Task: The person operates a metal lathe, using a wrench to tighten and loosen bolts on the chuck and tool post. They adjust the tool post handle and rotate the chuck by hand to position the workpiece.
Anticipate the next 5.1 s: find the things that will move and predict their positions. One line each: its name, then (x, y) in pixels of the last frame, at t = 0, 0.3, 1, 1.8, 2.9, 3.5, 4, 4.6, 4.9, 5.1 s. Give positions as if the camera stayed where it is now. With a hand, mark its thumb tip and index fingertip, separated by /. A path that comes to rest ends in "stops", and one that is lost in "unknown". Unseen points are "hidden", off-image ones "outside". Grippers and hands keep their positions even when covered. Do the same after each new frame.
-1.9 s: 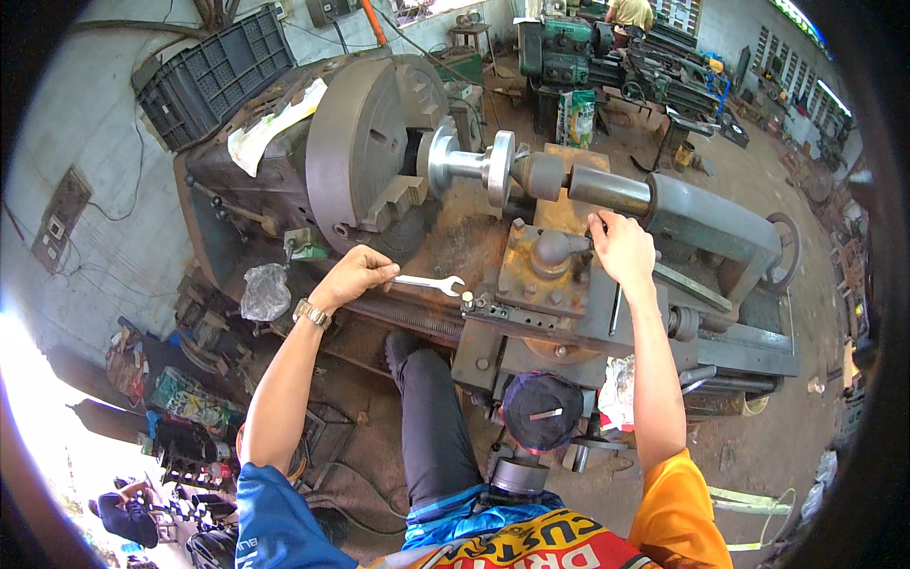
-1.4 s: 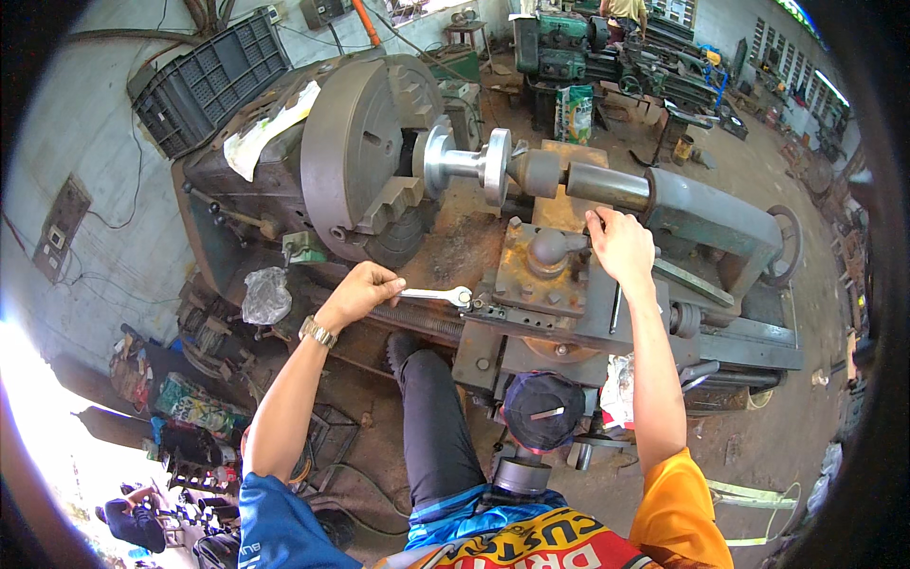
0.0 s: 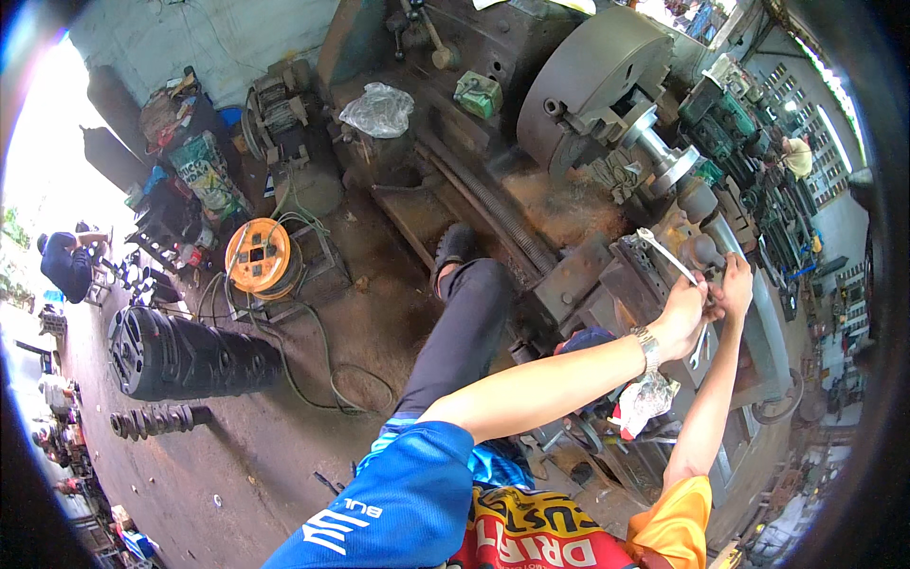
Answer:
silver combination wrench: (674, 262) (745, 265) (577, 246) (580, 231) (581, 227) (571, 222) (598, 278) (581, 226) (582, 219) (584, 218)
left hand: (705, 281)/(709, 277) (743, 314)/(748, 310) (600, 270)/(597, 252) (592, 260)/(595, 244) (585, 257)/(591, 242) (556, 231)/(562, 246) (570, 258)/(570, 270) (621, 241)/(636, 236) (619, 246)/(627, 242) (621, 249)/(627, 247)
right hand: (729, 252)/(727, 254) (727, 262)/(732, 255) (735, 283)/(728, 280) (727, 275)/(721, 276) (726, 274)/(721, 275) (615, 287)/(608, 285) (600, 272)/(593, 271) (581, 221)/(576, 231) (577, 209)/(576, 209) (578, 208)/(578, 206)

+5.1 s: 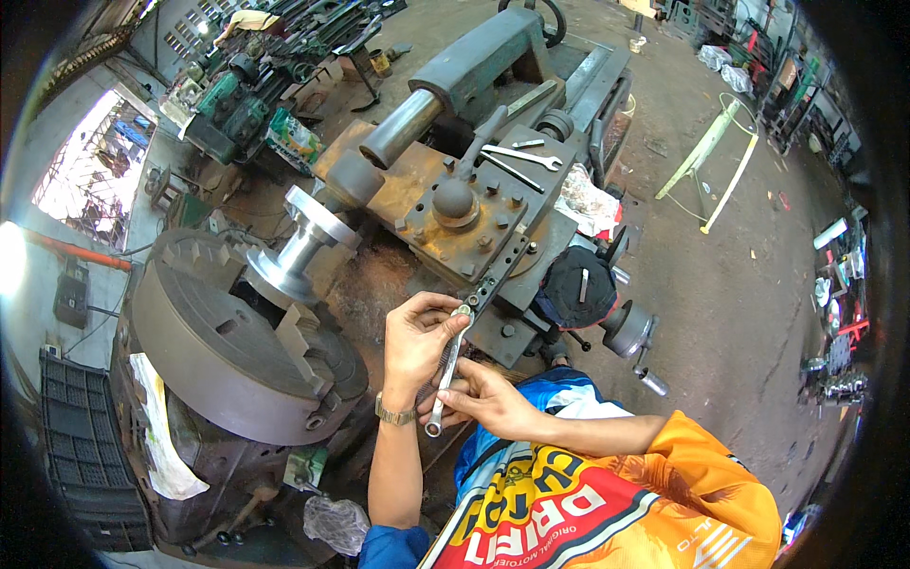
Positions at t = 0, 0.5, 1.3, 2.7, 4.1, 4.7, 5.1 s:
silver combination wrench: (446, 376) (449, 375) (497, 355) (420, 345) (501, 275) (470, 260) (428, 272)
left hand: (469, 318)/(460, 305) (457, 311)/(457, 302) (459, 315)/(457, 307) (488, 324)/(463, 305) (485, 319)/(464, 328) (490, 320)/(467, 299) (485, 310)/(459, 302)
right hand: (441, 390)/(431, 381) (441, 392)/(437, 393) (497, 369)/(481, 378) (328, 404)/(342, 380) (543, 201)/(570, 246) (495, 167)/(468, 189) (366, 222)/(373, 247)

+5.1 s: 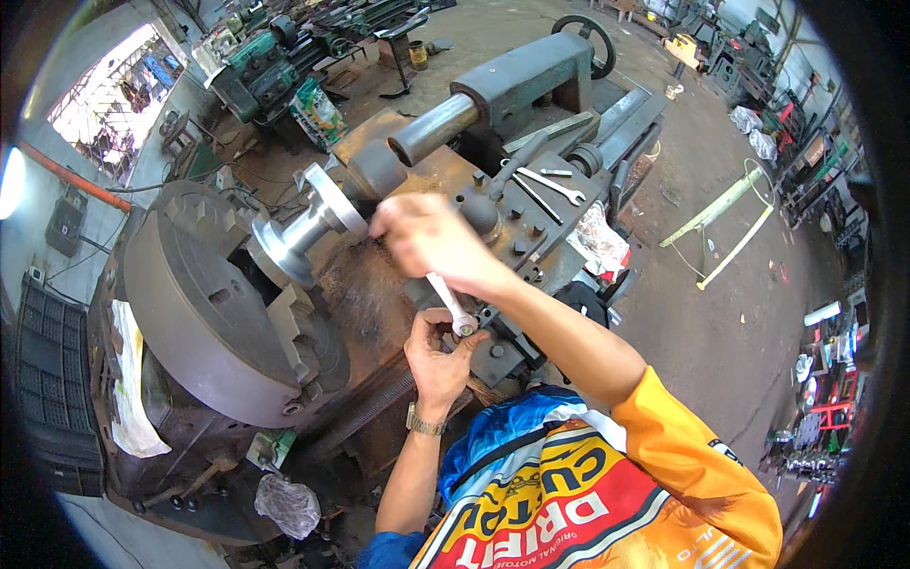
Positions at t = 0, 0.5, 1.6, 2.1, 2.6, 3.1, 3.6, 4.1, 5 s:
silver combination wrench: (438, 283) (491, 370) (467, 390) (479, 380) (481, 383) (482, 383) (495, 379) (488, 380) (456, 296)
small brass-coloured hex bolt: (466, 330) (468, 330) (462, 333) (464, 325) (462, 329) (463, 333) (466, 332) (465, 335) (446, 333)
left hand: (485, 330)/(460, 316) (471, 337)/(468, 322) (474, 362)/(465, 325) (465, 340)/(465, 320) (461, 342)/(461, 319) (460, 344)/(456, 324) (467, 345)/(464, 324) (465, 348)/(460, 328) (490, 341)/(476, 322)
right hand: (387, 220)/(387, 245) (480, 468)/(507, 447) (445, 478)/(466, 462) (462, 467)/(488, 452) (465, 466)/(497, 454) (475, 469)/(506, 452) (508, 468)/(533, 445) (481, 446)/(521, 447) (455, 238)/(472, 265)

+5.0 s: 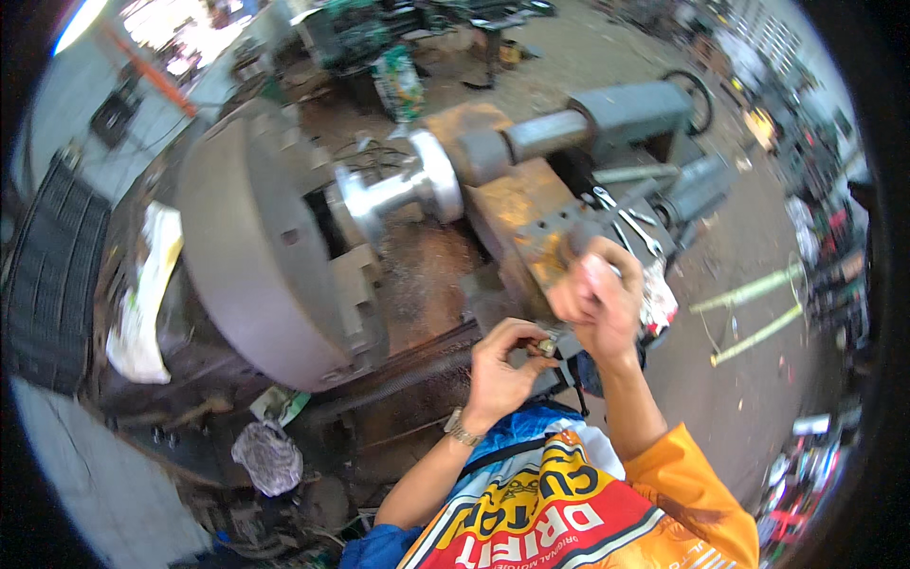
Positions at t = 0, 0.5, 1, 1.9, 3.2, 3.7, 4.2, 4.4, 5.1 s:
silver combination wrench: (569, 313) (584, 324) (623, 368) (638, 379) (546, 401) (536, 404) (527, 383) (525, 365) hidden
right hand: (587, 259)/(590, 287) (596, 283)/(585, 281) (670, 316)/(652, 319) (702, 358)/(669, 373) (516, 485)/(514, 475) (522, 440)/(542, 435) (494, 403)/(508, 403) (483, 389)/(493, 380) (478, 375)/(467, 351)

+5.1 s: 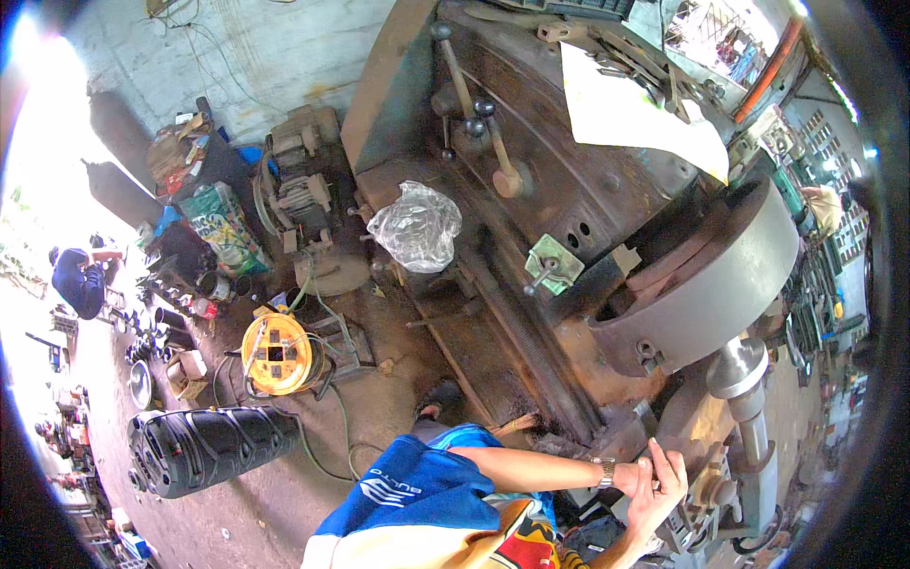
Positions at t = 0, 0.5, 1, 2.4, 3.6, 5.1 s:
silver combination wrench: hidden hidden hidden (627, 490) (656, 543) (623, 479)
left hand: (663, 508)/(671, 499) (657, 514)/(668, 500) (651, 517)/(667, 499) (650, 504)/(658, 478) (633, 501)/(672, 497) (650, 500)/(667, 484)
right hand: (640, 461)/(655, 445) (637, 445)/(653, 430) (625, 436)/(638, 427) (576, 495)/(583, 497) (620, 529)/(615, 559) (579, 470)/(583, 469)

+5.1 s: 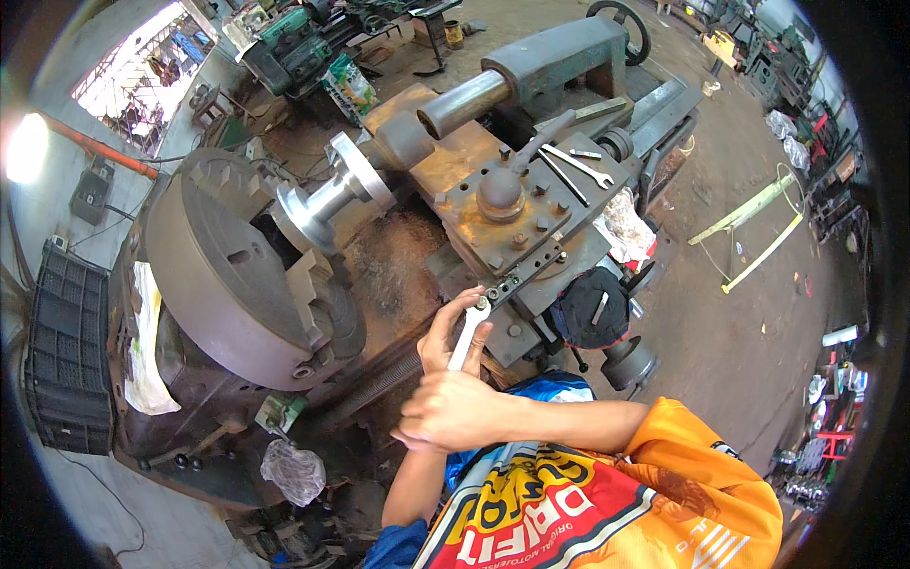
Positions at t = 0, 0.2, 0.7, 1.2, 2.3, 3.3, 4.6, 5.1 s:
silver combination wrench: (458, 361) (510, 358) (532, 270) (464, 266) (448, 252) (540, 298) (523, 252) (523, 258)
left hand: (492, 320)/(475, 296) (494, 327)/(479, 296) (500, 316)/(477, 285) (498, 310)/(479, 289) (498, 302)/(475, 292) (480, 314)/(469, 300) (490, 302)/(481, 288) (486, 305)/(481, 297)
right hand: (413, 442)/(423, 427) (506, 446)/(538, 431) (574, 186)/(586, 248) (385, 196)/(424, 241) (368, 175)/(395, 210) (615, 263)/(620, 301) (587, 174)/(553, 193) (591, 178)/(561, 199)

